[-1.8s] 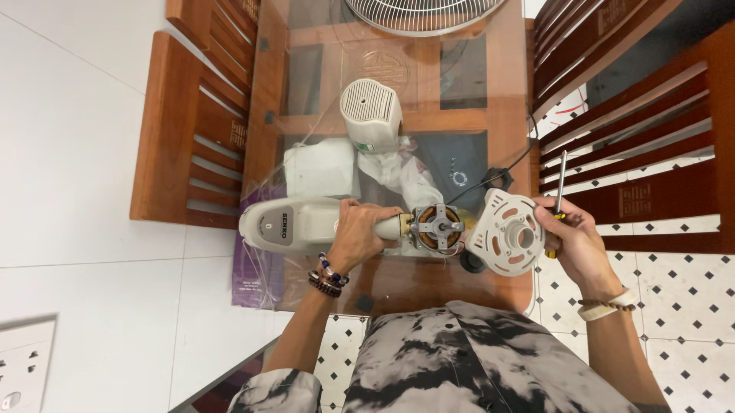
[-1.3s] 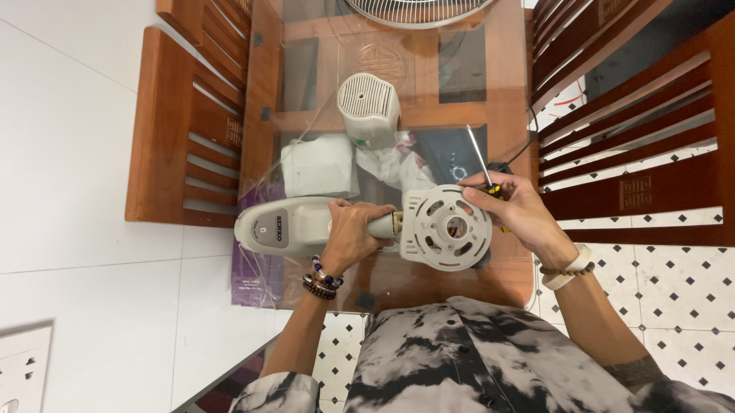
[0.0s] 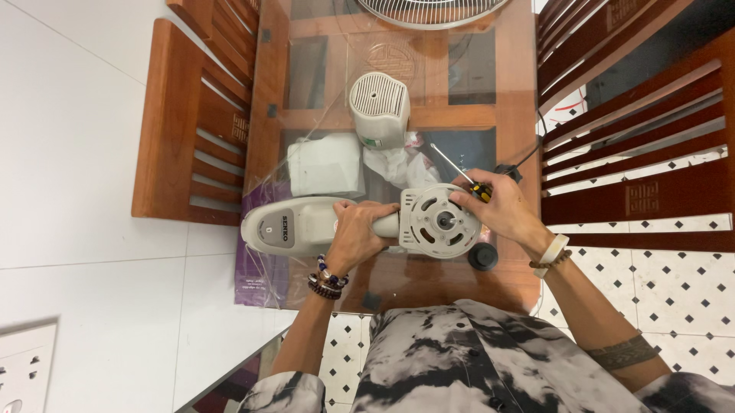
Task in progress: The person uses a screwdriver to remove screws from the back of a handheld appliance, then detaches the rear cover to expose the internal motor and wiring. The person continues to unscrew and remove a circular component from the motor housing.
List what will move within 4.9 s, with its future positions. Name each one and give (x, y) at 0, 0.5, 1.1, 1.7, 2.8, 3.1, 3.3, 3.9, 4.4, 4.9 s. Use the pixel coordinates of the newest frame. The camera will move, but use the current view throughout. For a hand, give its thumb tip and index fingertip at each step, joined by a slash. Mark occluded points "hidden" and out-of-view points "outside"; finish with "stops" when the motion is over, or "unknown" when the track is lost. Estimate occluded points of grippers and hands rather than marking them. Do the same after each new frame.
round slotted motor cover plate: (440, 220) (444, 221) (443, 219) (434, 219) (423, 214) (428, 215) stops
yellow and black screwdriver: (473, 184) (476, 182) (477, 183) (537, 161) (491, 160) (488, 186) (484, 188) (484, 185) (485, 187) (479, 185)
left hand: (402, 239)/(400, 206) (405, 241)/(403, 206) (405, 239)/(400, 204) (395, 241)/(393, 206) (388, 236)/(383, 203) (391, 234)/(384, 201) (389, 236)/(386, 202) stops
right hand: (453, 197)/(454, 189) (455, 196)/(454, 188) (453, 196)/(456, 186) (518, 159)/(510, 164) (469, 163)/(470, 164) (466, 203)/(464, 202) (460, 200)/(458, 197) (461, 198)/(458, 195) (462, 200)/(459, 195) (459, 204)/(455, 200)

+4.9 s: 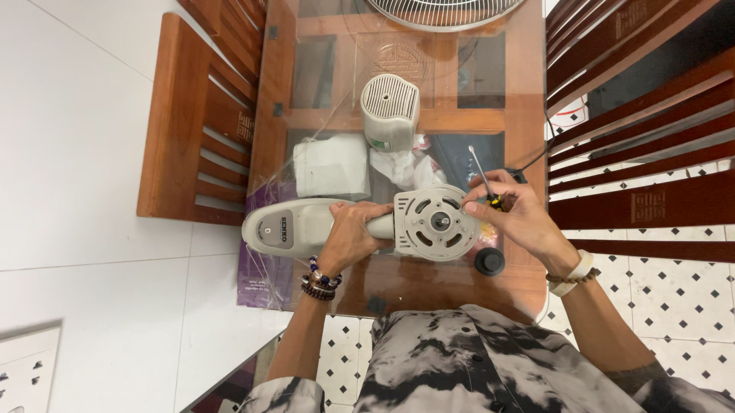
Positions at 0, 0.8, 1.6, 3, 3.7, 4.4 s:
yellow and black screwdriver: (489, 192) (482, 202) (481, 203) (528, 198) (531, 202) (508, 203)
right hand: (468, 210)/(464, 206) (464, 223)/(459, 216) (460, 213)/(469, 201) (546, 209)/(532, 190) (551, 209)/(535, 196) (536, 213)/(501, 197)

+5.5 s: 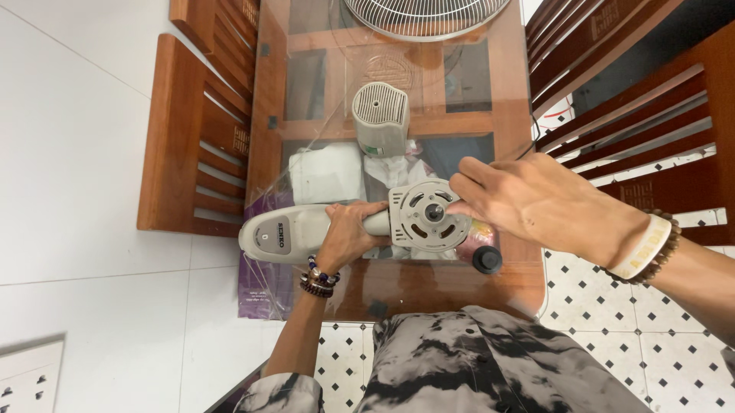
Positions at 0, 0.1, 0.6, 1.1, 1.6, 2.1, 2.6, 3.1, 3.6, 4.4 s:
round slotted motor cover plate: (431, 215) (430, 214) (429, 214) (428, 213) (426, 210) (423, 209) (425, 214) (441, 221) (438, 232) (435, 227)
yellow and black screwdriver: (462, 205) (470, 197) (461, 207) (456, 206) (455, 201) (456, 198) (455, 200) (490, 206) stops
left hand: (394, 245)/(391, 206) (394, 245)/(391, 206) (394, 246)/(391, 207) (394, 245)/(390, 206) (390, 242)/(385, 206) (392, 244)/(382, 179) (392, 244)/(383, 185) (403, 236)/(403, 208) (399, 240)/(402, 215) (409, 265)/(405, 197)
right hand: (471, 213)/(488, 190) (475, 231)/(473, 195) (470, 216)/(484, 193) (482, 212)/(469, 192) (466, 205)/(475, 174) (511, 216)/(470, 185) (500, 223)/(461, 184) (522, 228)/(490, 192) (511, 218)/(492, 200) (509, 211)/(494, 197)

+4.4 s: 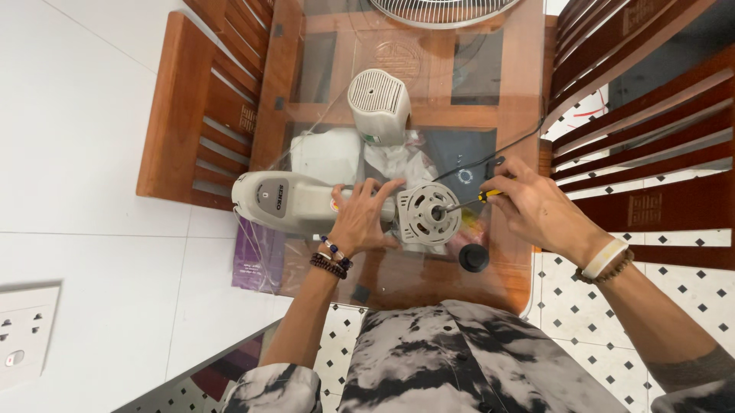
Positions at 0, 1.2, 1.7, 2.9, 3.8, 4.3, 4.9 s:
yellow and black screwdriver: (482, 197) (478, 199) (471, 205) stops
right hand: (500, 204)/(488, 189) (487, 214)/(494, 188) (486, 212)/(500, 194) (480, 210)/(501, 195) (501, 214)/(486, 197) (492, 207)/(495, 189) (489, 214)/(494, 198)

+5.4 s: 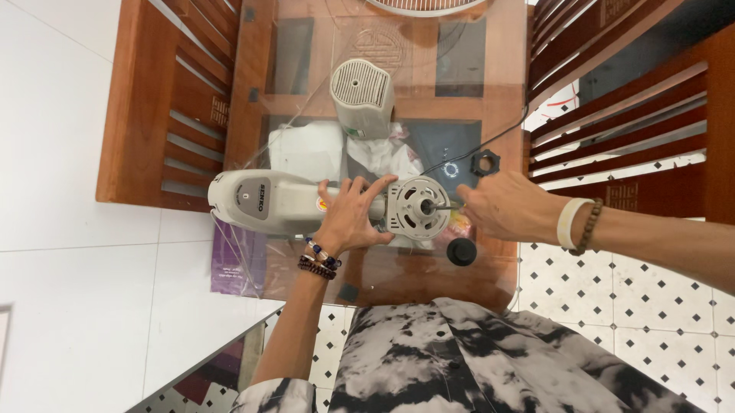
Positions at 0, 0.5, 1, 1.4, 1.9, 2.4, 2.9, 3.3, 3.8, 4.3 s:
yellow and black screwdriver: (456, 208) (456, 206) (460, 206) (443, 208) (449, 205) (449, 203) (453, 204) (480, 147) (445, 139) (444, 149)
right hand: (469, 214)/(485, 206) (482, 209)/(488, 195) (467, 209)/(496, 214) (475, 211)/(468, 201) (480, 207)/(487, 196) (477, 201)/(486, 194) (478, 215)/(484, 205) (500, 158)/(501, 145) (448, 147)/(444, 140) (461, 149)/(452, 143)

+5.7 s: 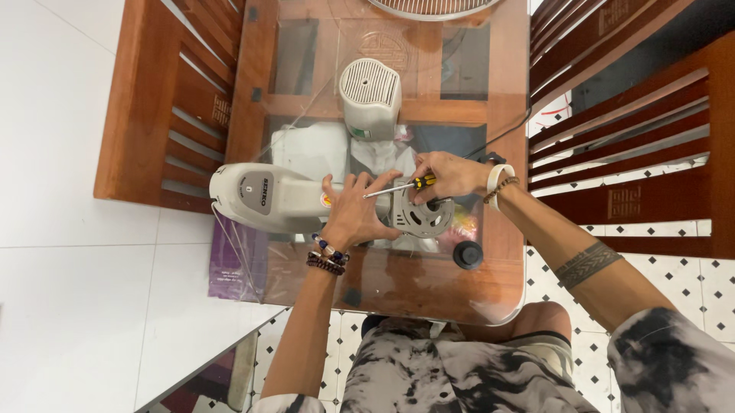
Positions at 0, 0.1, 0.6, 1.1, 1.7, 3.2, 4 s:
yellow and black screwdriver: (413, 184) (414, 184) (412, 177) (416, 170) (462, 180) (459, 198) (447, 192)
left hand: (396, 238)/(398, 173) (396, 238)/(400, 174) (397, 240)/(400, 174) (417, 217)/(396, 180) (414, 213)/(390, 191) stops
right hand: (421, 205)/(415, 197) (420, 206)/(413, 196) (418, 205)/(422, 188) (421, 206)/(428, 192) (475, 187)/(468, 172) (486, 217)/(460, 195) (473, 211)/(455, 183)

